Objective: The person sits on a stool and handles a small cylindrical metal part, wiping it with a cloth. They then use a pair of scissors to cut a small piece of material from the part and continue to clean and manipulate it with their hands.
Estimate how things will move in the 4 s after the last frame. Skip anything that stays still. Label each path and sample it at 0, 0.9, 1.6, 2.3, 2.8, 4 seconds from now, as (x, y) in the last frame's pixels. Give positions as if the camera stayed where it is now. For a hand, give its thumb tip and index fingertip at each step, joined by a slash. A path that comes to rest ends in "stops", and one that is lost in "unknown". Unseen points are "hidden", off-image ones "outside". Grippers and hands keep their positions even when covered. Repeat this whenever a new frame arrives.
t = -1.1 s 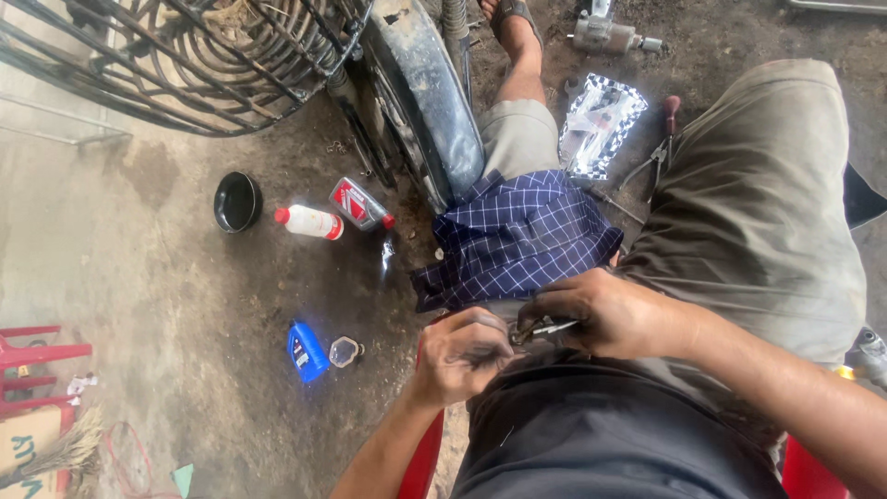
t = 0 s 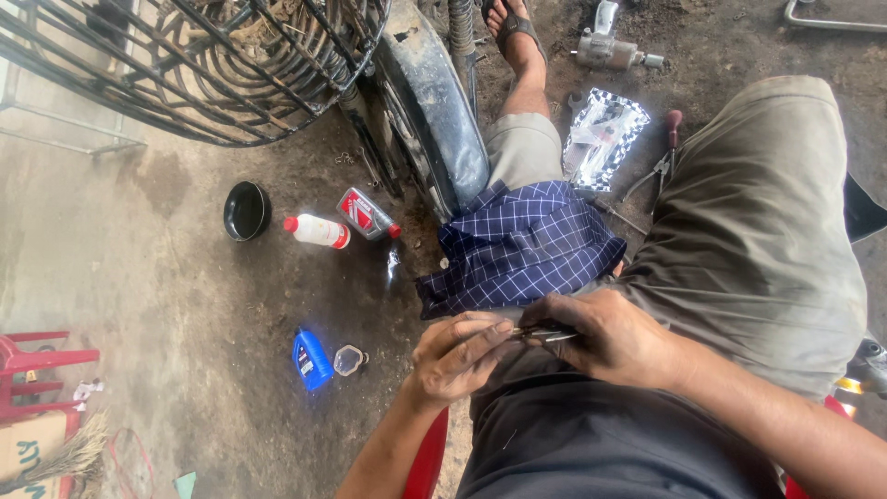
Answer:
small cylindrical metal part: (518, 333) (522, 329) (522, 316) (516, 321) (525, 316) (524, 319)
metal scissors: (557, 335) (567, 326) (559, 343) (588, 345) (565, 336) (590, 345)
left hand: (508, 335)/(509, 328) (511, 337)/(507, 325) (508, 322)/(505, 309) (506, 312)/(473, 286) (514, 333)/(506, 316) (517, 322)/(511, 320)
right hand: (532, 342)/(523, 320) (533, 337)/(536, 324) (545, 351)/(548, 329) (549, 346)/(519, 323) (540, 344)/(530, 311) (533, 350)/(536, 336)

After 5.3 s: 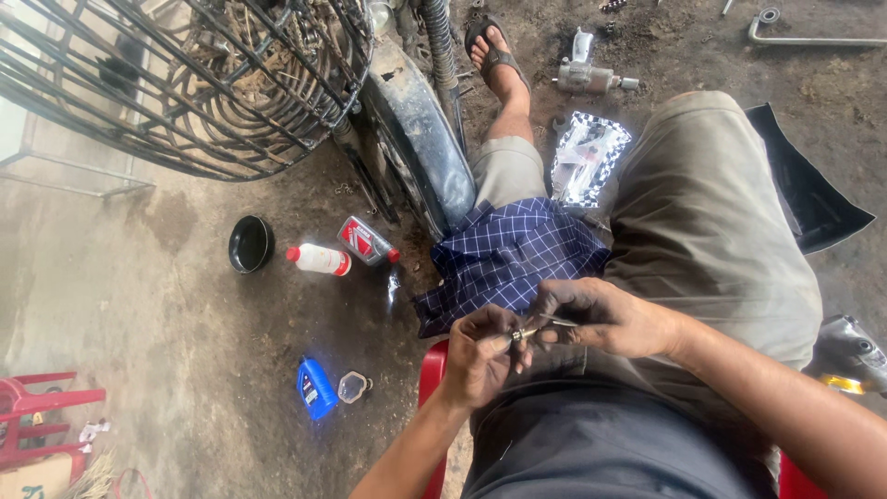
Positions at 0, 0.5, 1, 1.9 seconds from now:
small cylindrical metal part: (523, 334) (557, 251) (633, 126) outside
metal scissors: (565, 323) hidden hidden outside
left hand: (511, 337)/(510, 337) (516, 292)/(511, 293) (598, 141)/(600, 128) (568, 79)/(557, 84)
right hand: (542, 335)/(543, 336) (574, 246)/(563, 258) outside outside

